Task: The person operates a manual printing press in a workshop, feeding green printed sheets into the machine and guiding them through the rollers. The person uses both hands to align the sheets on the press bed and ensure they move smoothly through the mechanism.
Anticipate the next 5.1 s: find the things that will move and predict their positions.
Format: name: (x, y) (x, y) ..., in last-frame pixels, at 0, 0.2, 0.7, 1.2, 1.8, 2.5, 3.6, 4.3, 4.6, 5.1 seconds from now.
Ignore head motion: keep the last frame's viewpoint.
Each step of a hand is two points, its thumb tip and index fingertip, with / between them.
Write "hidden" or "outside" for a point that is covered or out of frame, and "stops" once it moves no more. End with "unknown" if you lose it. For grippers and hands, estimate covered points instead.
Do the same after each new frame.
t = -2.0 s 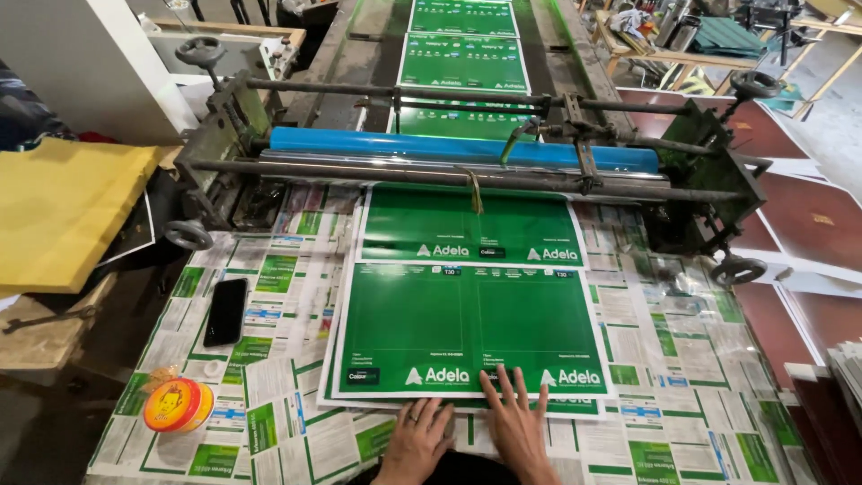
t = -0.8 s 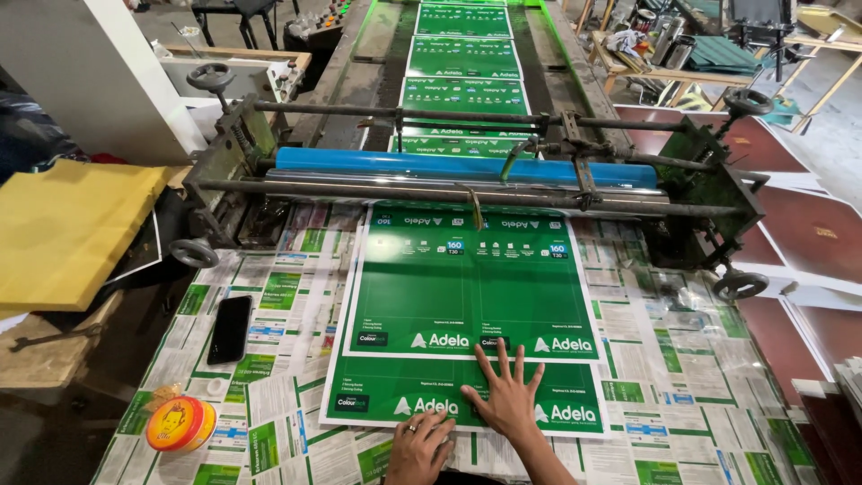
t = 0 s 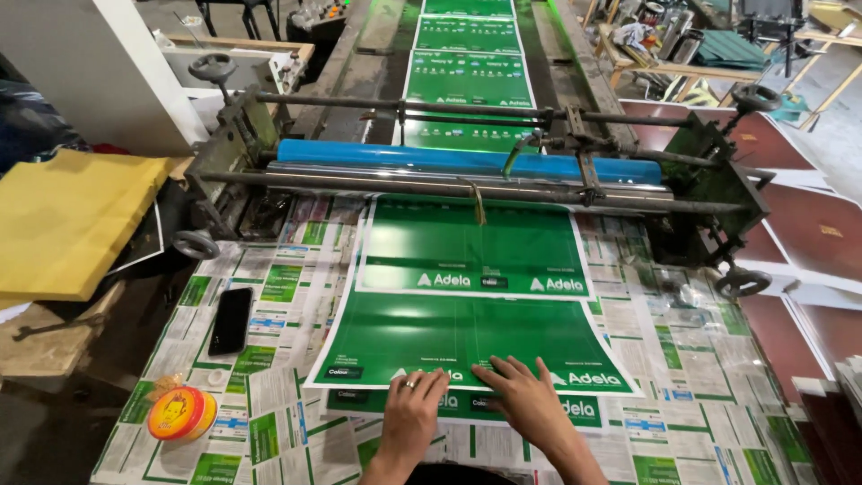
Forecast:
green Adela printed sheet: (471, 330) (469, 323) (471, 323) (468, 311) (467, 286) (464, 132) stops
green Adela printed sheet: hidden hidden hidden hidden (463, 392) (470, 350) (466, 306) (468, 279) (471, 264) (466, 136)
green Adela printed sheet: hidden hidden hidden hidden hidden hidden (464, 398) (464, 398) (463, 374) (469, 326)
left hand: (441, 392)/(445, 374) (450, 436)/(451, 409) (453, 452)/(446, 427) (449, 454)/(446, 418) (448, 449)/(446, 415) (427, 403)/(438, 386) (454, 452)/(453, 419) (454, 451)/(452, 420) (433, 422)/(442, 402) (448, 428)/(452, 409)
right hand: (489, 404)/(473, 364) (512, 392)/(484, 355) (503, 430)/(486, 392) (466, 445)/(478, 399) (464, 393)/(480, 351) (489, 427)/(476, 379) (463, 428)/(479, 385) (466, 389)/(482, 347) (469, 362)/(483, 323) (513, 389)/(489, 357)

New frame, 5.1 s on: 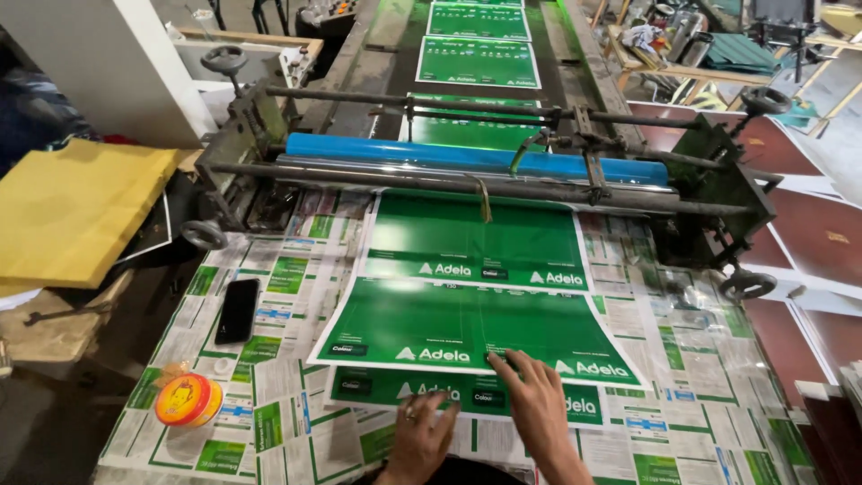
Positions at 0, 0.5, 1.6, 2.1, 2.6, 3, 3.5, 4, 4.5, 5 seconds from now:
green Adela printed sheet: (474, 319) (469, 319) (472, 281) (490, 70) stops
green Adela printed sheet: hidden hidden (466, 384) (468, 363) (468, 315) (470, 302) (469, 281) (476, 258) (482, 134) (482, 134)
green Adela printed sheet: hidden hidden hidden hidden hidden (467, 394) (467, 394) (471, 367) (475, 319) (470, 323)
left hand: (451, 424)/(455, 405) (454, 442)/(454, 411) (453, 437)/(448, 406) (438, 424)/(448, 405) (465, 443)/(459, 406) (463, 436)/(461, 405) (463, 436)/(460, 407) (441, 411)/(453, 399) (461, 419)/(465, 396) (457, 443)/(455, 409)
right hand: (517, 386)/(493, 353) (466, 441)/(482, 394) (469, 383)/(486, 343) (472, 388)/(489, 339) (513, 407)/(490, 378) (472, 423)/(484, 376) (471, 404)/(486, 363) (474, 360)/(489, 322) (519, 372)/(501, 343) (468, 439)/(481, 393)

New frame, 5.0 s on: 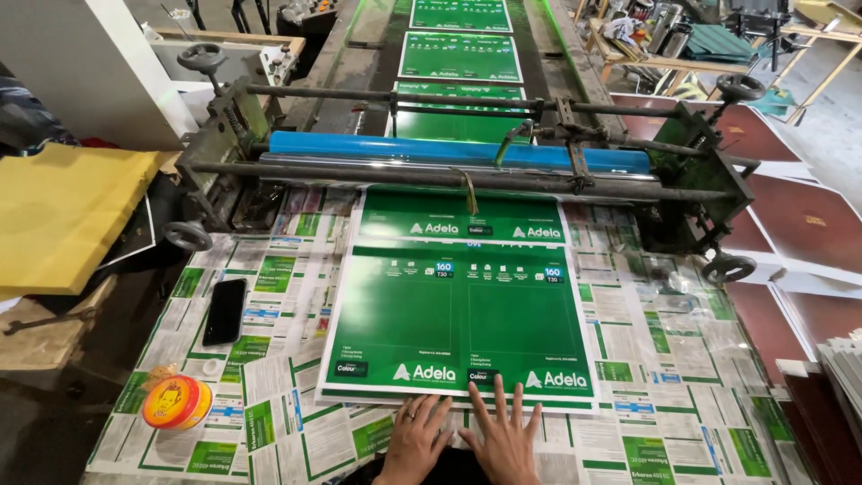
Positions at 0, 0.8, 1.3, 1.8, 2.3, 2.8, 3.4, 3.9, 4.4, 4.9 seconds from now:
green Adela printed sheet: (458, 313) (456, 273) (464, 251) (455, 115) stops
green Adela printed sheet: hidden (458, 381) (458, 357) (459, 311) (459, 315) (459, 282) (461, 259) (442, 119) stops
green Adela printed sheet: hidden hidden hidden hidden hidden (457, 387) (458, 368) (462, 346) (461, 336) (458, 311)
left hand: (450, 432)/(447, 398) (449, 428)/(447, 397) (435, 399)/(445, 385) (454, 428)/(449, 397) (455, 436)/(453, 402) (453, 436)/(451, 403) (422, 406)/(437, 387) (425, 385)/(437, 368) (424, 403)/(435, 386) (450, 431)/(442, 395)
right hand: (459, 427)/(471, 381) (461, 390)/(474, 350) (462, 345)/(476, 309) (505, 366)/(481, 335) (464, 422)/(476, 377) (463, 396)/(478, 355) (465, 357)/(479, 319) (478, 417)/(474, 353) (460, 411)/(463, 349) (480, 400)/(474, 366)

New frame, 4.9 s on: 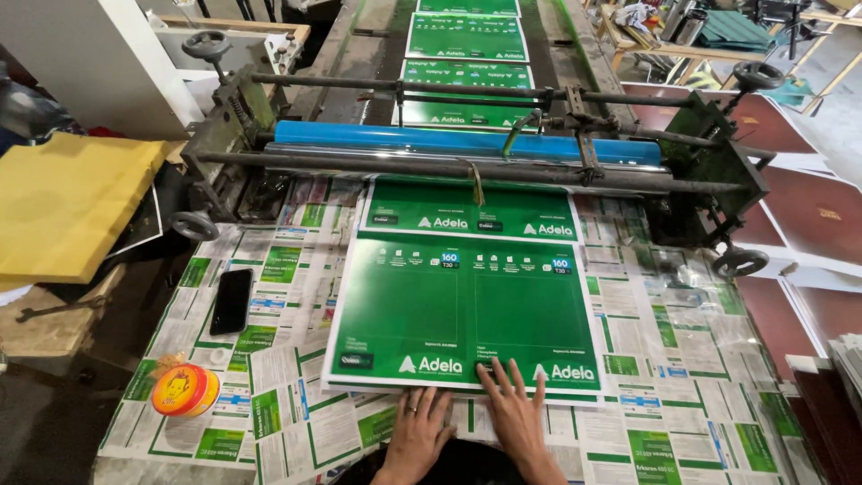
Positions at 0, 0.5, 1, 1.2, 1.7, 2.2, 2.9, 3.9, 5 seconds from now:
green Adela printed sheet: (465, 307) (467, 286) (465, 267) (465, 257) (443, 212) stops
green Adela printed sheet: hidden (464, 376) (464, 376) (464, 376) (467, 337) (462, 313) (449, 281) (462, 258) (455, 47)
green Adela printed sheet: hidden hidden hidden hidden hidden hidden (455, 377) (455, 377) (462, 307)
left hand: (453, 426)/(447, 390) (448, 417)/(448, 394) (446, 416)/(447, 396) (446, 416)/(447, 396) (342, 340)/(318, 328) (331, 333)/(314, 315) (456, 425)/(452, 388) (449, 415)/(446, 379) (454, 430)/(451, 396)
right hand: (484, 397)/(480, 363) (468, 404)/(483, 361) (467, 379)/(484, 339) (468, 366)/(484, 326) (468, 350)/(484, 309) (486, 411)/(483, 361) (509, 384)/(492, 361) (465, 362)/(480, 324) (469, 406)/(477, 361)

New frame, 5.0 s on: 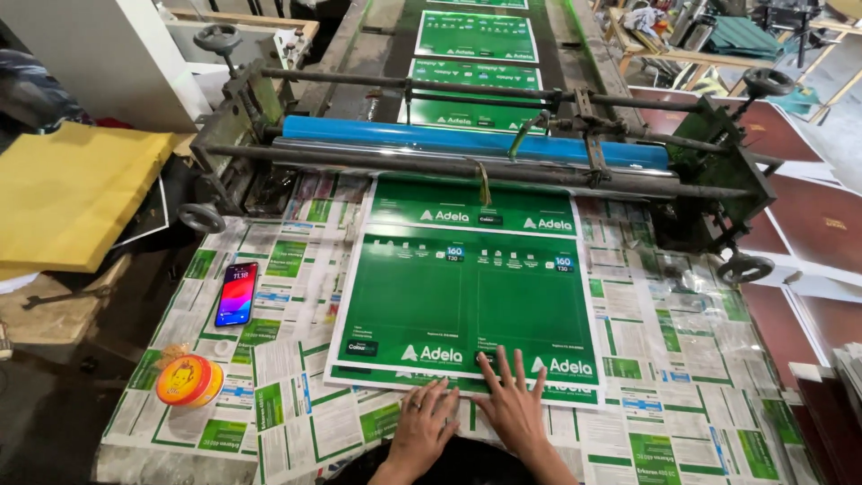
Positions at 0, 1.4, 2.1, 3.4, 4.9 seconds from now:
green Adela printed sheet: (467, 299) (469, 243) (473, 50) stops
green Adela printed sheet: hidden (458, 362) (474, 297) (465, 248) (488, 23)
green Adela printed sheet: hidden hidden (466, 359) (466, 359) (470, 274)
left hand: (457, 421)/(455, 388) (433, 391)/(446, 375) (458, 412)/(458, 378) stops
right hand: (472, 398)/(481, 353) (471, 336)/(486, 299) (513, 355)/(495, 330) (472, 357)/(486, 320) (474, 397)/(486, 355)

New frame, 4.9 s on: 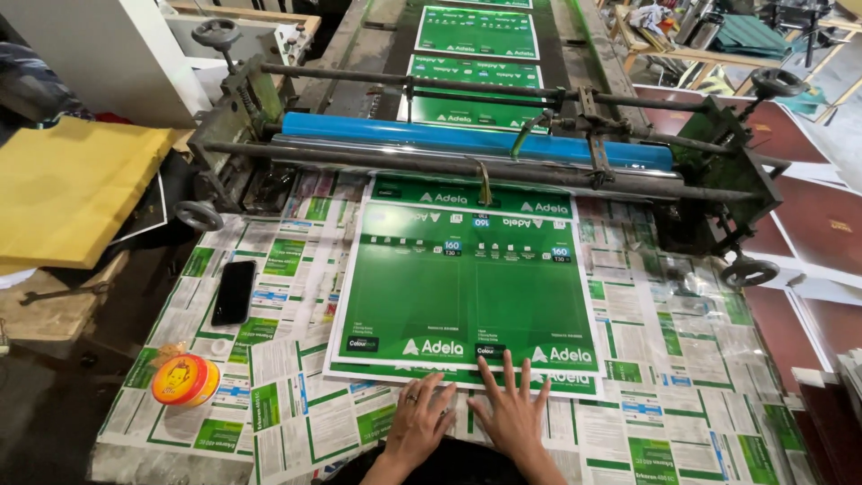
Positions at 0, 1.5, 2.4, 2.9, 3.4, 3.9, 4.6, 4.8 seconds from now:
green Adela printed sheet: (466, 279) (492, 55) stops
green Adela printed sheet: (463, 376) (469, 315) (467, 275) (469, 255) (473, 241) (480, 211) stops
green Adela printed sheet: hidden hidden (461, 367) (461, 367) (464, 346) (469, 303) (469, 288) (470, 271)
left hand: (454, 412)/(451, 383) (432, 371)/(447, 347) (456, 409)/(455, 377) (453, 408)/(455, 379) (438, 392)/(444, 365) (446, 383)/(453, 369) (449, 408)/(453, 381) (448, 406)/(453, 381)
right hand: (468, 401)/(481, 359) (500, 372)/(483, 340) (467, 386)/(483, 346) (468, 363)/(484, 326) (472, 334)/(487, 299) (507, 354)/(481, 329) (464, 400)/(479, 359) (466, 387)/(480, 347)

